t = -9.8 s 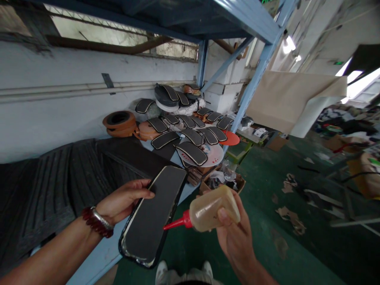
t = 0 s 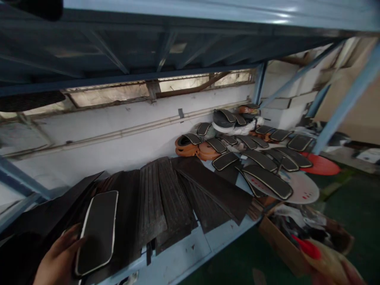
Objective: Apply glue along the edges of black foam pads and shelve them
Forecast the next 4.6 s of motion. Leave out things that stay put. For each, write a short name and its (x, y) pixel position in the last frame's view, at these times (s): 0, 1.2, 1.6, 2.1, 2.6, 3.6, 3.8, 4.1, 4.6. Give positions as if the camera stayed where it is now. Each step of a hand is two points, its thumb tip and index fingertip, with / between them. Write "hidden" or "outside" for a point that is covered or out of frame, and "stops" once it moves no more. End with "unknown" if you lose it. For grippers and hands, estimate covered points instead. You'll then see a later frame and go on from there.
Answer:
glue bottle with red nozzle: hidden (351, 215) (365, 218) outside outside outside outside outside outside
black foam pad with white edge: hidden (228, 254) (234, 254) (240, 257) (241, 260) (237, 244) (236, 241) (241, 230) (249, 228)

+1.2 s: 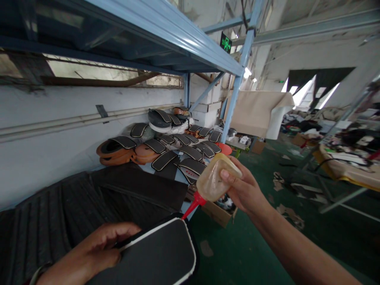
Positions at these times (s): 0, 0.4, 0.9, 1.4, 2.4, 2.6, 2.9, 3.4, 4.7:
glue bottle with red nozzle: (214, 180) (216, 179) (222, 178) (227, 177) (227, 178) (230, 179) (234, 176) (232, 174) (218, 211)
black foam pad with white edge: (148, 257) (155, 252) (160, 252) (160, 255) (159, 240) (159, 238) (162, 225) (171, 219) (167, 223)
left hand: (128, 259)/(142, 252) (146, 249)/(156, 246) (149, 248)/(160, 245) (142, 254)/(156, 245) unknown
right hand: (222, 172)/(221, 162) (219, 180)/(218, 158) (226, 180)/(222, 157) (237, 170)/(229, 156) (235, 170)/(230, 162) (238, 172)/(231, 163) (242, 169)/(237, 163) (242, 168)/(239, 165) (228, 205)/(225, 191)

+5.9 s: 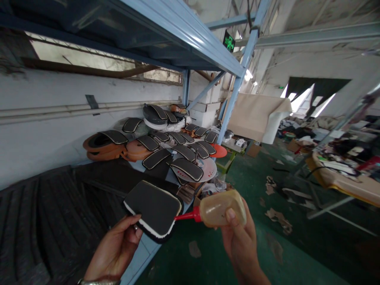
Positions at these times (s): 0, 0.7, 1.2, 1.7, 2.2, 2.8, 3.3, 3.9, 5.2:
glue bottle with red nozzle: (218, 210) (193, 222) (213, 211) (217, 216) (222, 224) (226, 229) (216, 204) (217, 209) (210, 226)
black foam pad with white edge: (152, 208) (145, 204) (132, 200) (135, 201) (137, 213) (138, 213) (136, 223) (131, 248) (142, 256)
left hand: (140, 218)/(140, 200) (137, 214)/(133, 205) (138, 195)/(140, 194) (135, 198)/(134, 192) (136, 201)/(136, 199) (132, 212)/(141, 208) unknown
right hand: (231, 208)/(232, 195) (205, 210)/(201, 208) (219, 205)/(218, 205) (223, 209)/(223, 209) (226, 220)/(227, 218) (232, 224)/(230, 223) (227, 199)/(223, 192) (229, 205)/(226, 193) (221, 223)/(222, 209)

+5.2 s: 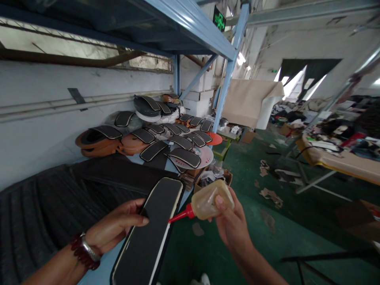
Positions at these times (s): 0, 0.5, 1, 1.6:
glue bottle with red nozzle: (208, 201) (202, 215) (200, 217) (197, 179)
black foam pad with white edge: (150, 231) (148, 228) (146, 212) (169, 220)
left hand: (153, 224)/(160, 210) (153, 213)/(156, 203) (147, 201)/(146, 194) (165, 215)/(165, 205)
right hand: (218, 196)/(219, 187) (212, 211)/(213, 194) (211, 214)/(211, 197) (203, 174)/(208, 168)

